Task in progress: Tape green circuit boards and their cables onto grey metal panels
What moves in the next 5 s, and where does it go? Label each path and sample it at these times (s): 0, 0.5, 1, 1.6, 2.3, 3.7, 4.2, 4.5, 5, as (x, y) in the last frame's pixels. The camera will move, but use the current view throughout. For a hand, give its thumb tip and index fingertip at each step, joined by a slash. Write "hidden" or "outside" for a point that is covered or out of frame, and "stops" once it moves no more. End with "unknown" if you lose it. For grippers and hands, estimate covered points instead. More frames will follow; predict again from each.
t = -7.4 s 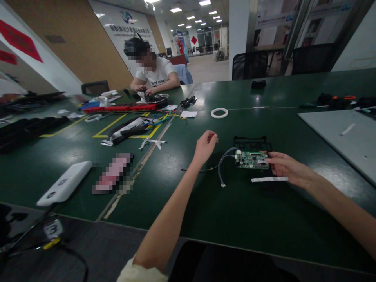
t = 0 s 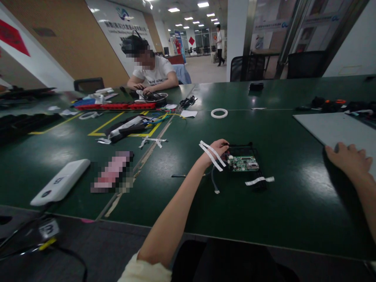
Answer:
green circuit board in black frame with cables: (243, 162) (238, 151) (237, 151) (236, 151) (237, 155) (250, 158) stops
grey metal panel: (351, 139) (339, 145) (319, 149) (284, 162) (266, 168) (258, 166) stops
white tape strip: (214, 152) (207, 148) (206, 147) (204, 147) (207, 148) (218, 158) (219, 160) stops
white tape strip: (211, 157) (203, 153) (202, 152) (200, 151) (202, 153) (213, 162) stops
left hand: (228, 147)/(230, 145) (222, 141)/(224, 138) (222, 139)/(223, 137) (222, 138)/(224, 136) (223, 141)/(224, 140) (240, 153)/(239, 139) (241, 166)/(244, 144) stops
right hand: (327, 147)/(336, 147) (305, 148)/(313, 146) (290, 159)/(293, 148) (273, 186)/(267, 166) (267, 207)/(255, 187) (259, 155)/(259, 141) (261, 154)/(259, 142) stops

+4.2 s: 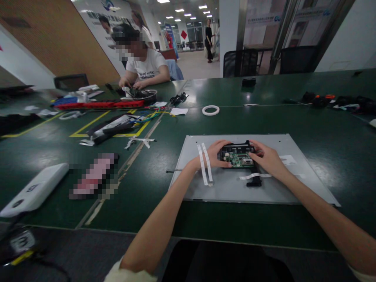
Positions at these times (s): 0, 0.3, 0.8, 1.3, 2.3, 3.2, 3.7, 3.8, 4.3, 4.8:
green circuit board in black frame with cables: (238, 158) (239, 159) (239, 158) (241, 157) (241, 157) (239, 156) (242, 158) (243, 158) (247, 159) (249, 158)
white tape strip: (207, 161) (208, 162) (210, 163) (212, 163) (228, 172) (230, 155) (255, 139) (252, 136) (256, 149) (256, 149)
white tape strip: (202, 164) (203, 165) (204, 165) (206, 167) (219, 178) (217, 170) (216, 169) (218, 169) (226, 167) (227, 164)
left hand: (229, 167)/(233, 143) (231, 166)/(233, 144) (232, 166)/(233, 145) (237, 156)/(244, 153) (250, 174)/(255, 178) (227, 149)/(231, 149) (226, 146)/(230, 141) (229, 146)/(232, 141) (243, 149)/(247, 142) (248, 150)/(247, 143)
right hand: (251, 154)/(249, 141) (252, 153)/(250, 140) (252, 154)/(249, 143) (267, 158)/(264, 158) (265, 159)/(266, 166) (249, 165)/(245, 157) (263, 146)/(261, 144) (262, 147)/(260, 145) (262, 152)/(260, 150) (260, 154)/(259, 151)

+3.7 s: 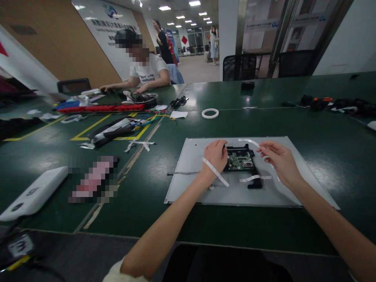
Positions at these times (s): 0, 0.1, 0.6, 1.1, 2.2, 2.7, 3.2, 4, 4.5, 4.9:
green circuit board in black frame with cables: (240, 161) (241, 161) (246, 162) (248, 161) (247, 160) (246, 160) (239, 157) stops
white tape strip: (251, 143) (248, 139) (253, 152) (253, 152) (251, 151) (245, 149) stops
white tape strip: (216, 172) (217, 172) (225, 170) (226, 167) (226, 168) (223, 168) (215, 165) (221, 163) (233, 172) (244, 156)
left hand: (225, 149)/(229, 144) (227, 149)/(231, 144) (242, 152)/(245, 145) (247, 153)/(246, 145) (245, 154)/(242, 147) (241, 150)/(240, 140) (226, 141)/(226, 134) (223, 145)/(226, 136) (226, 139)/(232, 142) (240, 162)/(241, 164)
right hand: (262, 149)/(260, 147) (260, 150)/(258, 148) (260, 155)/(259, 153) (259, 157)/(258, 154) (259, 159)/(259, 154) (266, 156)/(264, 149) (241, 179)/(227, 173) (246, 170)/(240, 168) (251, 161)/(246, 161) (255, 158)/(250, 157)

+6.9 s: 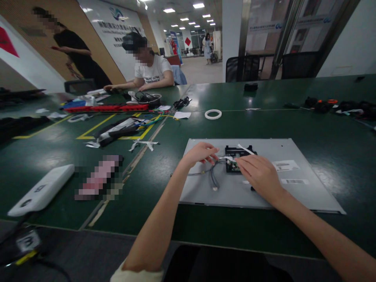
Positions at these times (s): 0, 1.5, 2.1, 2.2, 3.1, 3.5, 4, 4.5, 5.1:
grey metal panel: (248, 172) (248, 172) (248, 172) (248, 172) (248, 172) (248, 172) (248, 172) (249, 172) (290, 159)
white tape strip: (227, 158) (217, 164) (217, 166) (218, 167) stops
left hand: (221, 150)/(219, 155) (212, 153)/(215, 152) (214, 153)/(218, 148) (216, 156)/(219, 154) (216, 167)/(217, 159) (212, 157)/(214, 155) (210, 155)/(214, 152) (205, 150)/(212, 148) (207, 148)/(210, 146)
right hand: (242, 167)/(236, 161) (227, 178)/(222, 176) (223, 185)/(219, 179) (223, 185)/(220, 179) (232, 191)/(230, 190) (254, 158)/(249, 157) (263, 156)/(260, 149) (264, 158)/(260, 150) (304, 152)/(303, 145)

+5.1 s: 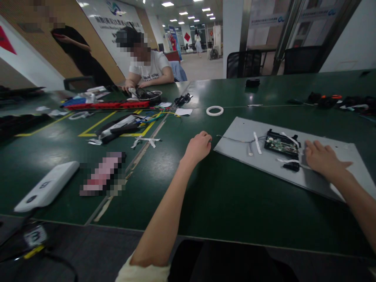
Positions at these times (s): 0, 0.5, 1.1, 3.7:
grey metal panel: (294, 154) (314, 152) (316, 150) (355, 142)
left hand: (210, 143)/(212, 142) (215, 147)/(217, 143) (215, 148)/(218, 138) (217, 149)/(220, 143)
right hand: (307, 148)/(306, 141) (284, 164)/(281, 144) (281, 161)/(284, 145) unknown

